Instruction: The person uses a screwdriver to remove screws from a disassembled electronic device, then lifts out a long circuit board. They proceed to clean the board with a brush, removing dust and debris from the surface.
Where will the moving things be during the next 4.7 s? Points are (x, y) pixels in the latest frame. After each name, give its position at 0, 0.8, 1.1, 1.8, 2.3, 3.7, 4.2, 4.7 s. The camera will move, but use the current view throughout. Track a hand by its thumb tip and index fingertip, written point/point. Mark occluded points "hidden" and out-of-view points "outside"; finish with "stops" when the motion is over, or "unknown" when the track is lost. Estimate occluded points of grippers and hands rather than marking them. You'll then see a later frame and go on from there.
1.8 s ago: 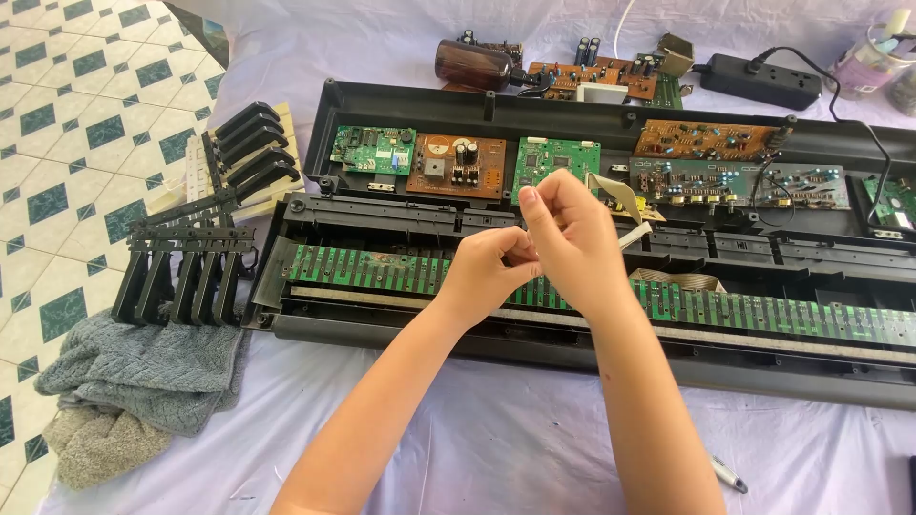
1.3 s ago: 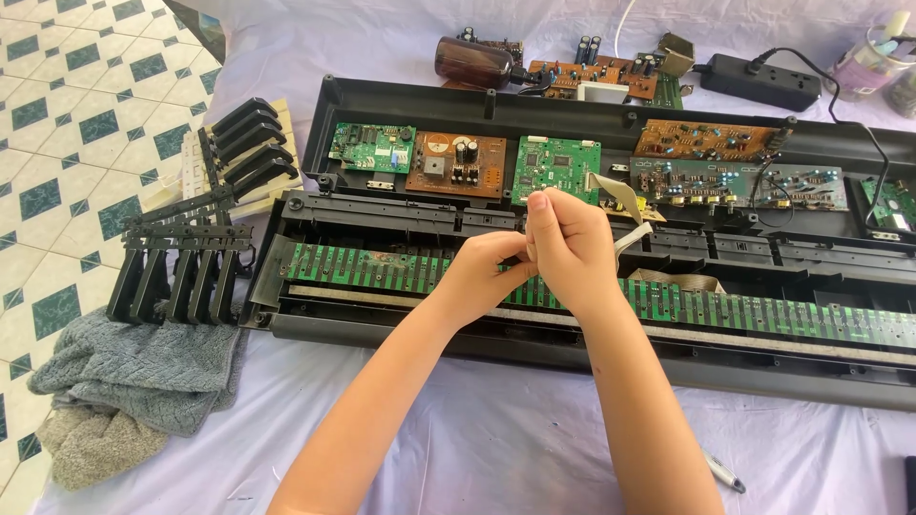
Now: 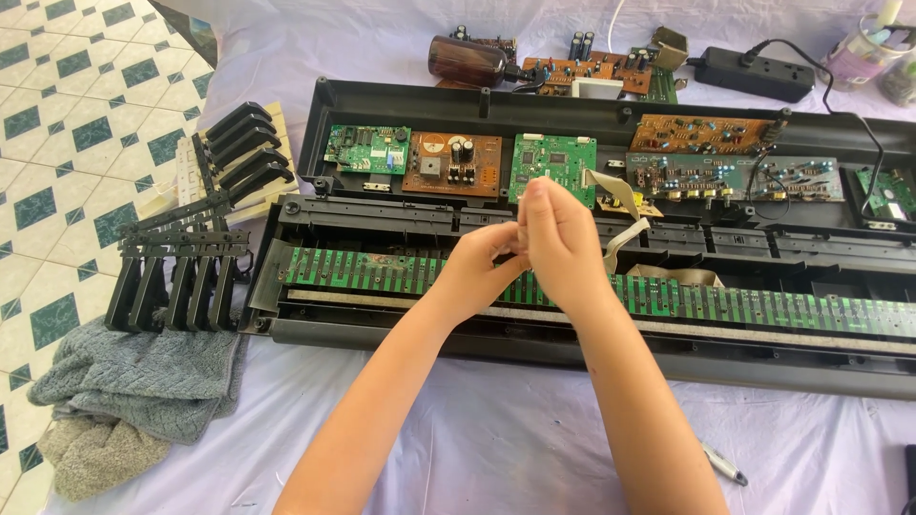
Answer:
clear-handled tester screwdriver: (522, 232) (519, 208) (506, 211) (487, 205) (490, 210) (456, 229) (415, 251) (351, 211)
left hand: (538, 255)/(537, 252) (530, 255)/(527, 249) (527, 250)/(523, 241) (514, 239)/(513, 235) (516, 244)/(515, 240) (469, 266)/(467, 254) (414, 275)/(415, 262) (378, 245)/(384, 233)
right hand: (544, 180)/(523, 226) (527, 278)/(537, 278) (530, 274)/(531, 277) (563, 291)/(557, 302) (683, 486)/(669, 494) (467, 288)/(482, 223) (399, 267)/(400, 269) (414, 273)/(401, 260)

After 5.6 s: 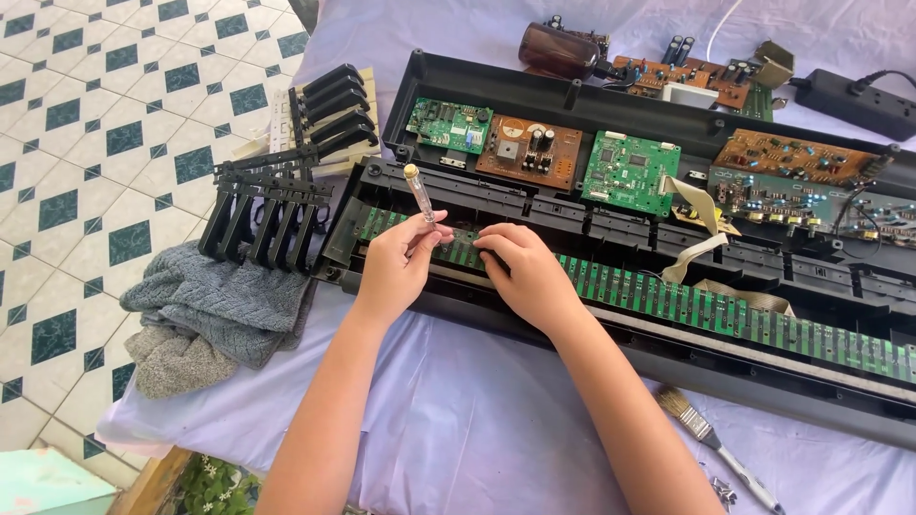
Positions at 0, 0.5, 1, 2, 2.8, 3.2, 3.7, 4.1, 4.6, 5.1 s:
clear-handled tester screwdriver: (424, 203) (433, 211) (434, 205) (419, 233) (420, 223) (413, 236) stops
left hand: (436, 231)/(447, 217) (443, 236)/(449, 227) (439, 233)/(448, 226) (439, 236)/(440, 248) (432, 231)/(439, 250) (430, 230)/(416, 260) (446, 235)/(450, 230) (438, 229)/(441, 239) (444, 239)/(451, 235) (438, 229)/(435, 249)
right hand: (487, 256)/(478, 248) (485, 256)/(476, 249) (417, 205)/(400, 163) (436, 159)/(424, 227) (425, 153)/(413, 199) (416, 166)/(417, 212) (399, 180)/(429, 207) (423, 173)/(417, 199) (415, 152)/(430, 217) (424, 157)/(422, 215)

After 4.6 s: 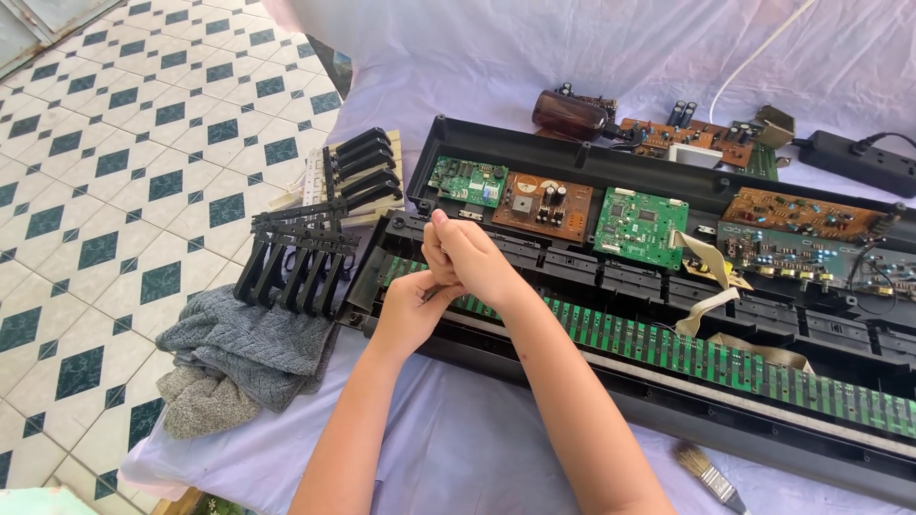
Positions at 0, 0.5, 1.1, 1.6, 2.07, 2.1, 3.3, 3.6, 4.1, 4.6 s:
clear-handled tester screwdriver: (435, 286) (436, 283) (436, 289) (424, 255) (429, 283) (428, 285) (405, 241) (396, 237) (395, 239) (406, 247)
left hand: (461, 287)/(467, 283) (455, 277)/(451, 296) (452, 280)/(450, 311) (446, 267)/(436, 298) (455, 278)/(461, 286) (457, 278)/(462, 283) (436, 261)/(434, 260) (430, 257)/(428, 256) (429, 261)/(428, 263) (439, 266)/(433, 272)
right hand: (437, 209)/(448, 267) (445, 214)/(442, 266) (416, 222)/(438, 279) (400, 239)/(417, 252) (423, 224)/(431, 259) (423, 224)/(431, 253) (457, 296)/(467, 296) (467, 287)/(456, 283) (708, 449)/(690, 443) outside

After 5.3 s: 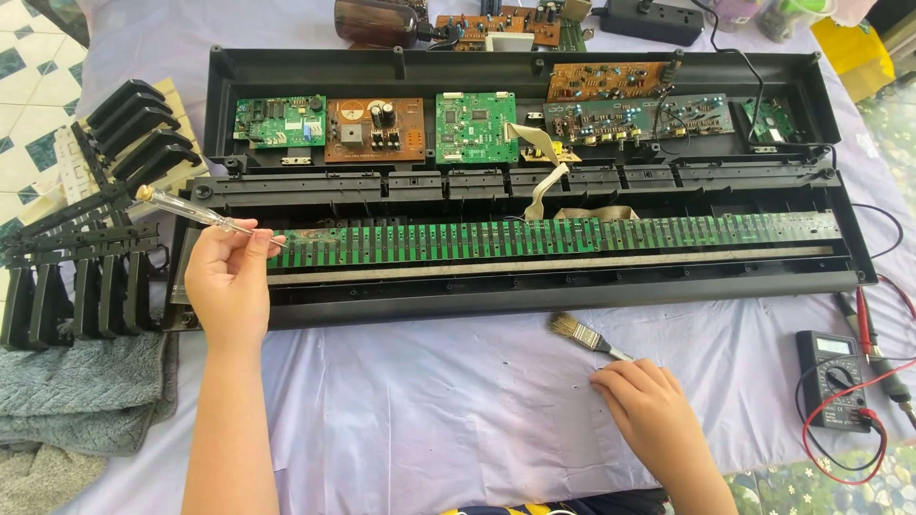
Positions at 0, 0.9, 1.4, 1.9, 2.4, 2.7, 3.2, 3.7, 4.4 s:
clear-handled tester screwdriver: (209, 216) (211, 216) (211, 216) (213, 217) (214, 216) (215, 216) (172, 222) (168, 213) (164, 230)
left hand: (261, 228)/(259, 233) (263, 230)/(261, 231) (262, 231)/(261, 232) (264, 230)/(262, 231) (264, 230)/(262, 231) (264, 229)/(261, 229) (221, 234)/(213, 207) (225, 240)/(229, 234) (193, 234)/(190, 225)
right hand: (601, 391)/(595, 384) (612, 402)/(615, 369) (618, 400)/(615, 382) (637, 427)/(635, 391) (627, 400)/(622, 381) (633, 399)/(624, 377) (346, 288)/(323, 275) (186, 229)/(174, 220) (242, 257)/(224, 226)

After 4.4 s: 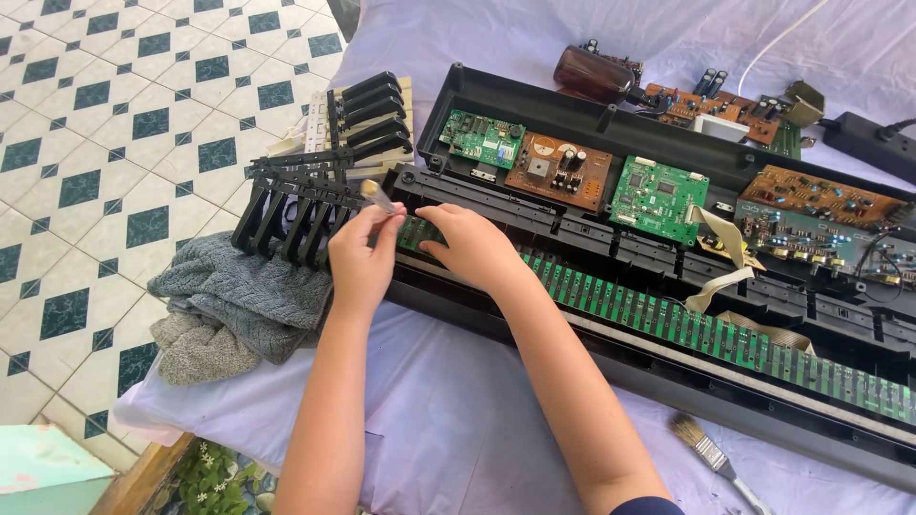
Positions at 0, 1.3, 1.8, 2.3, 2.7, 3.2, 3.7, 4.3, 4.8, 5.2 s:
clear-handled tester screwdriver: (384, 203) (394, 187) (389, 198) (403, 189) (389, 192) (402, 188) (406, 164) (384, 179) (329, 195) (350, 192)
left hand: (401, 213)/(402, 205) (412, 206)/(416, 199) (393, 208)/(405, 206) (413, 201)/(419, 197) (406, 194)/(408, 211) (407, 195)/(421, 202) (414, 197)/(422, 191) (416, 201)/(401, 204) (379, 184)/(369, 200) (396, 188)/(383, 203)
right hand: (428, 246)/(422, 214) (425, 248)/(421, 217) (372, 110)/(370, 169) (363, 98)/(384, 156) (394, 138)/(380, 159) (403, 120)/(384, 156) (370, 166)/(398, 161) (423, 219)/(410, 208) (414, 221)/(412, 219) (405, 189)/(398, 183)

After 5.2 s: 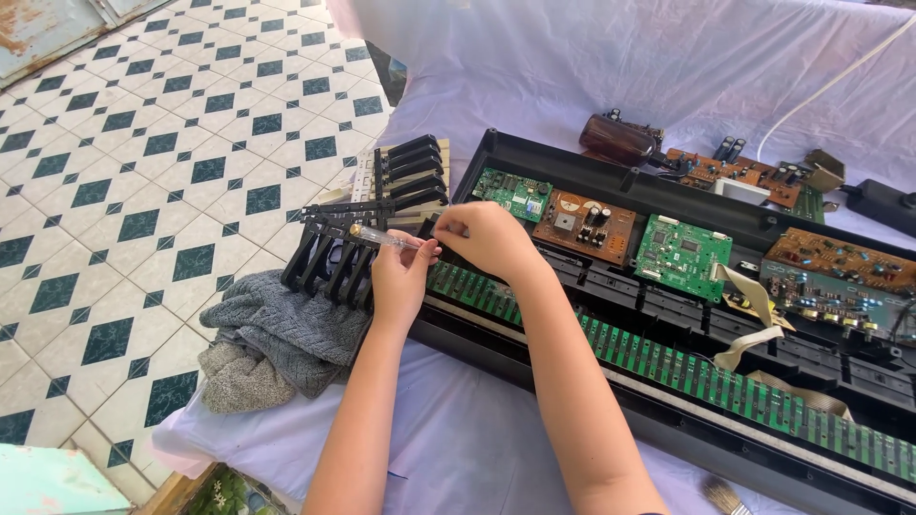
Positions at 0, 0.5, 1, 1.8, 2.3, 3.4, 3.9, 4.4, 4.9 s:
clear-handled tester screwdriver: (391, 239) (399, 239) (560, 318) outside outside stops
long green key-contact circuit board: (587, 336) (587, 336) (587, 336) (587, 336) (584, 337) (579, 330) (576, 319) (584, 330) (570, 330)
left hand: (434, 236)/(421, 250) (444, 248)/(430, 253) (556, 352)/(560, 363) outside (666, 376)/(666, 342) (658, 364)/(659, 343) (610, 329)/(647, 330) (665, 343)/(637, 352) (643, 338)/(614, 348)
right hand: (443, 238)/(436, 233) (560, 448)/(562, 446) outside outside outside outside stops

